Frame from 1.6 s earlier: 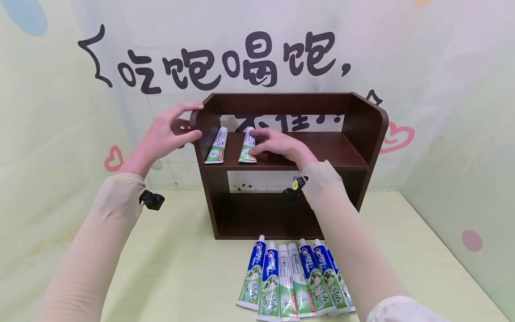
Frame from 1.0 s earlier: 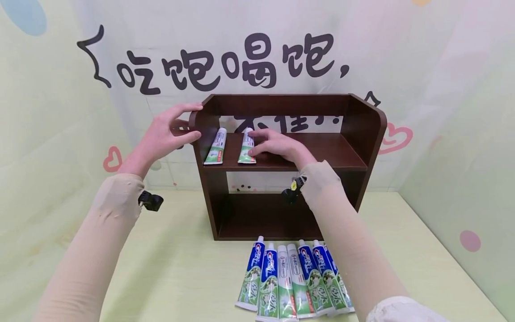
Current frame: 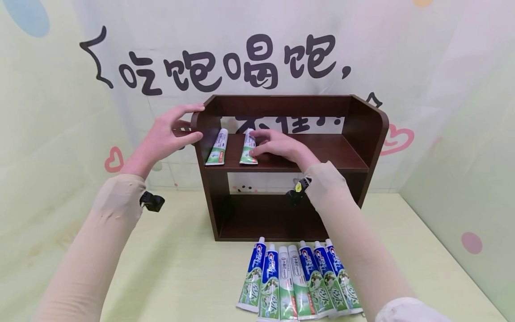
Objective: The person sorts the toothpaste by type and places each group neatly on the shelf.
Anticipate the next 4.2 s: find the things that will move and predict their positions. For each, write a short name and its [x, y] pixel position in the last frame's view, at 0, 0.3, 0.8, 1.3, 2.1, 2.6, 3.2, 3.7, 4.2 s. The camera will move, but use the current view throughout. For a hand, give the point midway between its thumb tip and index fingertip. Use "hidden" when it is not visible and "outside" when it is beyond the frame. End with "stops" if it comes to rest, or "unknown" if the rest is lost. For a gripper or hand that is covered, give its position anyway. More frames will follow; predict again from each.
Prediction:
right hand: [241, 142] [243, 137] [259, 139] [284, 153] [312, 188] [327, 206] [335, 224] [341, 238] [342, 244]

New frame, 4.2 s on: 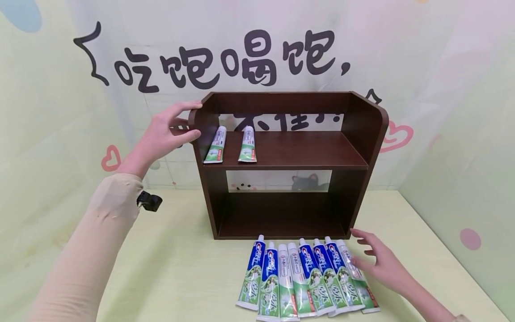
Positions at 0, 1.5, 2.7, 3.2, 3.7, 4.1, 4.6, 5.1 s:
white and green toothpaste tube: [357, 276] [357, 275] [361, 276] [359, 277] [359, 277] [362, 274] [358, 257] [345, 233]
right hand: [341, 242] [338, 258] [338, 259] [337, 259] [337, 259] [339, 255] [336, 237] [326, 212]

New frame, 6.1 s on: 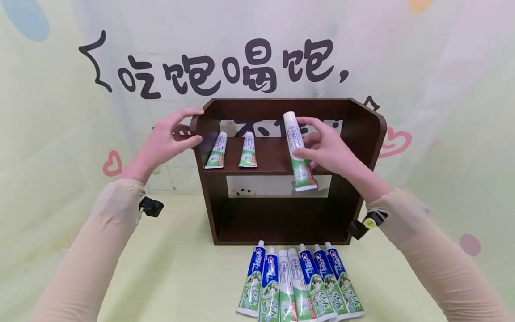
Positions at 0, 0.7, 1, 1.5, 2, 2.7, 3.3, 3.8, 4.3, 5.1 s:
white and green toothpaste tube: [298, 152] [280, 134] [277, 135] [276, 137] [275, 141] [275, 146] [275, 149] [274, 151] [273, 152] [279, 152]
right hand: [286, 137] [272, 119] [268, 120] [266, 127] [265, 133] [265, 138] [265, 142] [263, 146] [261, 148] [268, 149]

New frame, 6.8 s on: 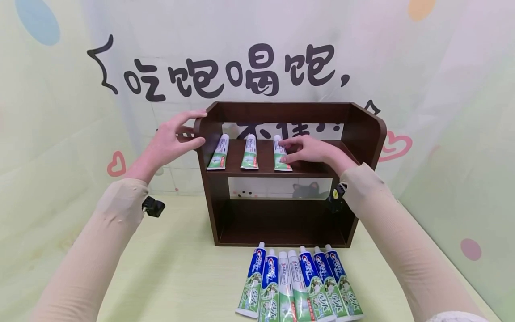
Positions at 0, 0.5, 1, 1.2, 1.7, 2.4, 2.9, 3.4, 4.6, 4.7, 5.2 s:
right hand: [271, 152] [271, 152] [273, 145] [275, 144] [284, 146] [289, 164] [289, 185] [285, 204] [281, 244] [281, 247] [281, 257]

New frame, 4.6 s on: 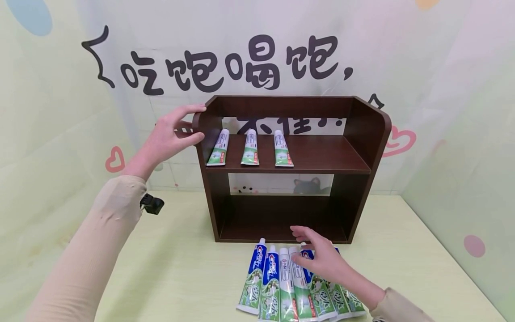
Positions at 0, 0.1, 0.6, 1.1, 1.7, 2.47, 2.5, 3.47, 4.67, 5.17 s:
white and green toothpaste tube: [301, 284] [301, 284] [301, 284] [301, 284] [301, 284] [299, 285] [299, 284] [298, 278] [303, 252] [304, 248]
right hand: [281, 241] [282, 244] [282, 255] [284, 266] [285, 270] [280, 272] [280, 271] [280, 264] [291, 238] [293, 233]

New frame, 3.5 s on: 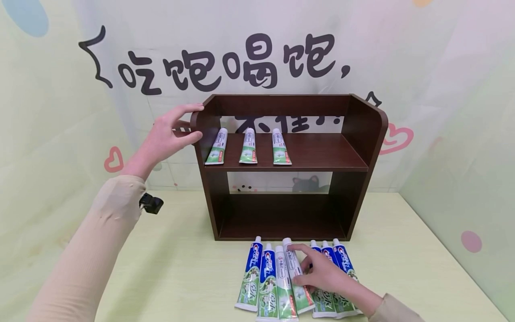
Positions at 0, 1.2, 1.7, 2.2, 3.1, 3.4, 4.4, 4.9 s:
white and green toothpaste tube: [297, 276] [301, 250] [302, 245] [303, 238] [305, 220] [306, 214] [310, 184] [312, 162]
right hand: [279, 262] [289, 236] [291, 230] [293, 224] [295, 208] [297, 202] [302, 172] [304, 151]

